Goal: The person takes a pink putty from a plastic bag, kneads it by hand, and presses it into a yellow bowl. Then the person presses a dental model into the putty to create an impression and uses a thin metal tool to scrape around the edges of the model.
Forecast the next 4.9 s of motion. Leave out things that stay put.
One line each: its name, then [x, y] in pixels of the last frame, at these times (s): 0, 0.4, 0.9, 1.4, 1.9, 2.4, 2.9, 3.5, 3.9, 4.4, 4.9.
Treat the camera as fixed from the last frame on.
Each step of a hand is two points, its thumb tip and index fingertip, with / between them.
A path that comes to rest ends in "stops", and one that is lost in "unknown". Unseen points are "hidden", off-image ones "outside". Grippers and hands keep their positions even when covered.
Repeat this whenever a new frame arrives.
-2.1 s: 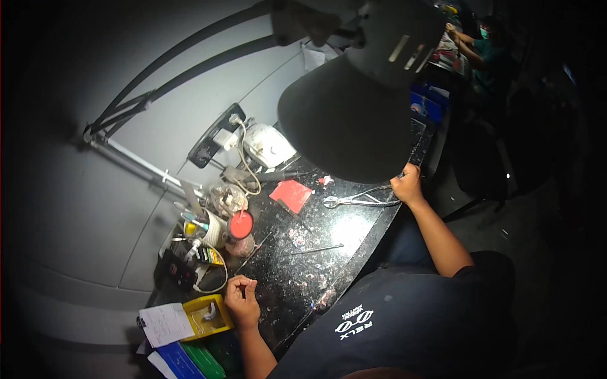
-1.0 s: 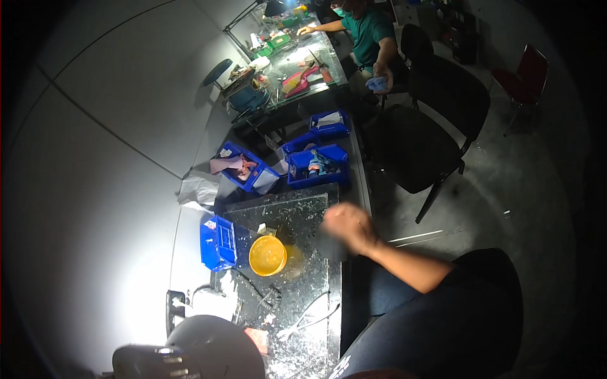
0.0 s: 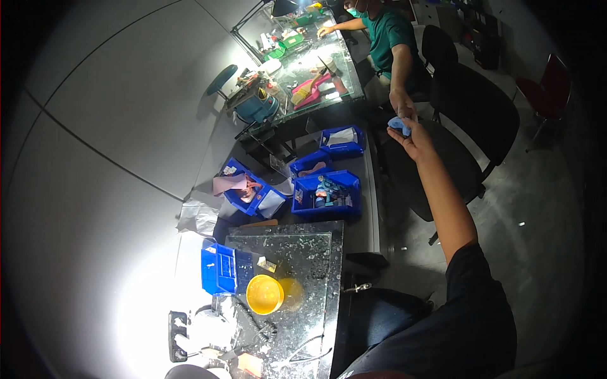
blue dental model: [399, 126] [428, 132] [337, 338] outside outside outside outside outside outside outside outside
left hand: [260, 378]/[258, 378] outside outside outside outside outside outside outside outside outside outside
right hand: [403, 117]/[400, 118] [413, 120]/[407, 120] [336, 329]/[323, 305] outside outside outside outside outside outside outside outside/[273, 378]

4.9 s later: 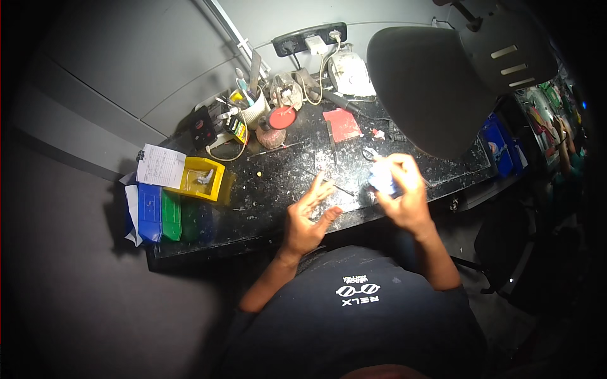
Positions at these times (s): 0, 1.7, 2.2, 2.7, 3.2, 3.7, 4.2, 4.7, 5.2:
blue dental model: [382, 177] [417, 156] stops
green plastic bin: hidden hidden hidden hidden hidden hidden [491, 171] [481, 166] [476, 173]
clear plastic bag: hidden hidden hidden hidden [506, 132] [506, 132] [506, 132] [506, 132] [490, 146]
left hand: [340, 208]/[323, 175] [222, 150]/[197, 137] [267, 195]/[257, 183] [267, 190]/[264, 185] [283, 207]/[281, 196] [322, 272]/[326, 258] [341, 273]/[346, 260] [379, 257]/[387, 243] [360, 255]/[367, 243]
right hand: [381, 188]/[381, 159] [410, 162]/[418, 145] [436, 171]/[447, 150] [515, 314]/[533, 306] outside [542, 242]/[520, 241] [488, 159]/[488, 161] [485, 162]/[482, 165] [489, 112]/[496, 121]

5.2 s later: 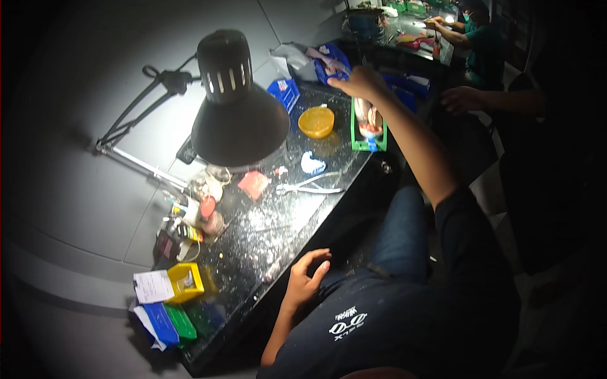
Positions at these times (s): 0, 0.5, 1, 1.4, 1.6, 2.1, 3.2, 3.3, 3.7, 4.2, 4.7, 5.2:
clear plastic bag: [363, 102] [359, 49] [367, 234] [351, 258] [351, 256] [356, 254] stops
pink and white dental cast: [363, 110] [360, 72] [381, 243] [358, 260] [359, 260] hidden hidden hidden hidden [347, 250] hidden hidden
left hand: [326, 264]/[325, 252] [327, 277]/[326, 266] [341, 228]/[355, 238] [345, 246]/[351, 253] [351, 247]/[353, 252] [358, 250]/[359, 254] [358, 254]/[360, 265] [359, 254]/[360, 265] [355, 250]/[363, 259] [365, 251]/[364, 257] [357, 246]/[357, 253] [356, 248]/[357, 256]
right hand: [338, 82]/[353, 81] [361, 30]/[371, 32] [377, 207]/[371, 205] [360, 271]/[353, 255] [360, 263]/[352, 252] [360, 258]/[359, 253] [364, 246]/[365, 247] [365, 244]/[366, 245] [359, 251]/[364, 255] [365, 236]/[368, 238] [362, 248]/[363, 247] [366, 252]/[362, 251]

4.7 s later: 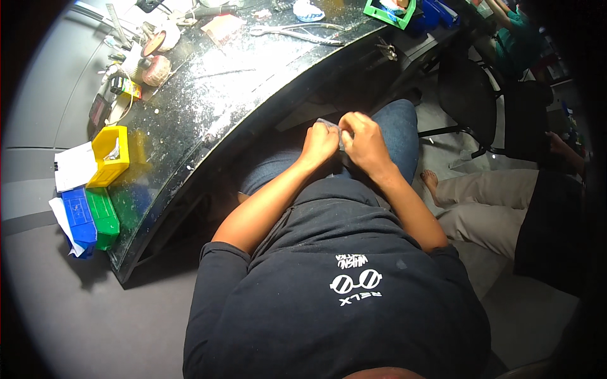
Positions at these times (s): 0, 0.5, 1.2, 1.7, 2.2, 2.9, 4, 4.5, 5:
clear plastic bag: [333, 130] [333, 132] [341, 132] [343, 140] [346, 136] [333, 137] [347, 130] [360, 126] [353, 130]
pink and white dental cast: hidden hidden [332, 133] [337, 140] [341, 136] [331, 137] [342, 132] [355, 129] [352, 135]
left hand: [334, 129]/[331, 139] [332, 132]/[331, 141] [323, 119]/[325, 122] [333, 131]/[334, 133] [335, 126]/[339, 127] [325, 132]/[329, 132] [327, 122]/[332, 124] [335, 119]/[351, 128] [332, 125]/[344, 132]
right hand: [344, 129]/[346, 128] [347, 136]/[342, 135] [347, 132]/[343, 124] [351, 145]/[347, 146] [363, 143]/[350, 144] [347, 146]/[336, 149] [354, 135]/[343, 121] [378, 124]/[359, 114] [366, 129]/[351, 117]

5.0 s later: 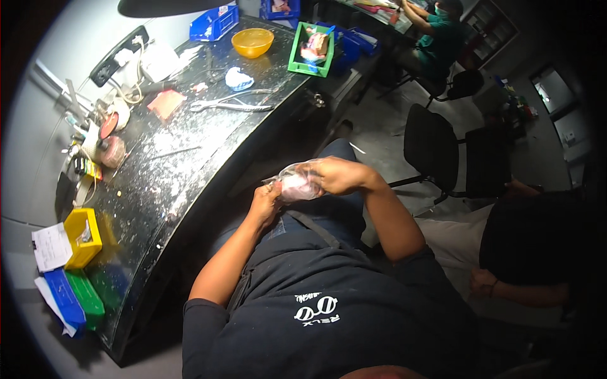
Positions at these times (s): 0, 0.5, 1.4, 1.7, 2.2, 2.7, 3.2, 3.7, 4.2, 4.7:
clear plastic bag: [298, 182] [298, 187] [300, 187] [297, 179] [292, 186] [289, 193] stops
left hand: [278, 181]/[290, 184] [280, 183]/[292, 185] [281, 180]/[293, 185] [277, 178]/[289, 182] [283, 199]/[286, 184] stops
right hand: [308, 179]/[292, 172] [308, 196]/[299, 190] [317, 182]/[317, 190] [311, 180]/[313, 175] [307, 189]/[303, 187] [307, 190]/[298, 188] [303, 193]/[297, 190] [301, 195]/[295, 187] [296, 193]/[292, 186] [298, 184]/[297, 179]

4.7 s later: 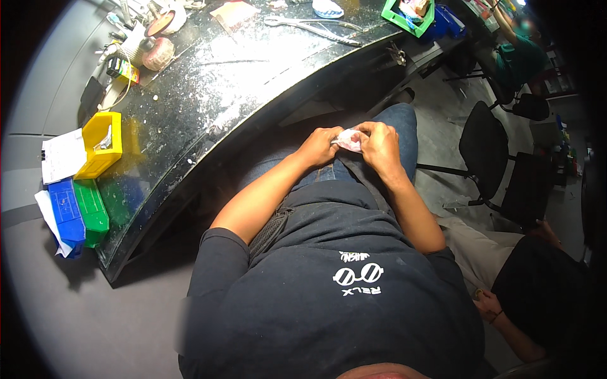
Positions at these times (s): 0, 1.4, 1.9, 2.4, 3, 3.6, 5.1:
pink and white dental cast: [350, 139] [348, 136] [347, 136] [351, 136] [353, 139] [351, 136] [357, 117]
left hand: [339, 146]/[343, 137] [338, 144]/[343, 135] [344, 150]/[353, 126] [343, 135]/[355, 123] [348, 134]/[354, 127] [339, 131]/[346, 125] [334, 113]/[349, 104]
right hand: [358, 133]/[358, 128] [368, 141]/[362, 134] [373, 146]/[363, 136] [376, 149]/[364, 139] [381, 157]/[363, 138] [380, 158]/[364, 140] [373, 134]/[374, 125]

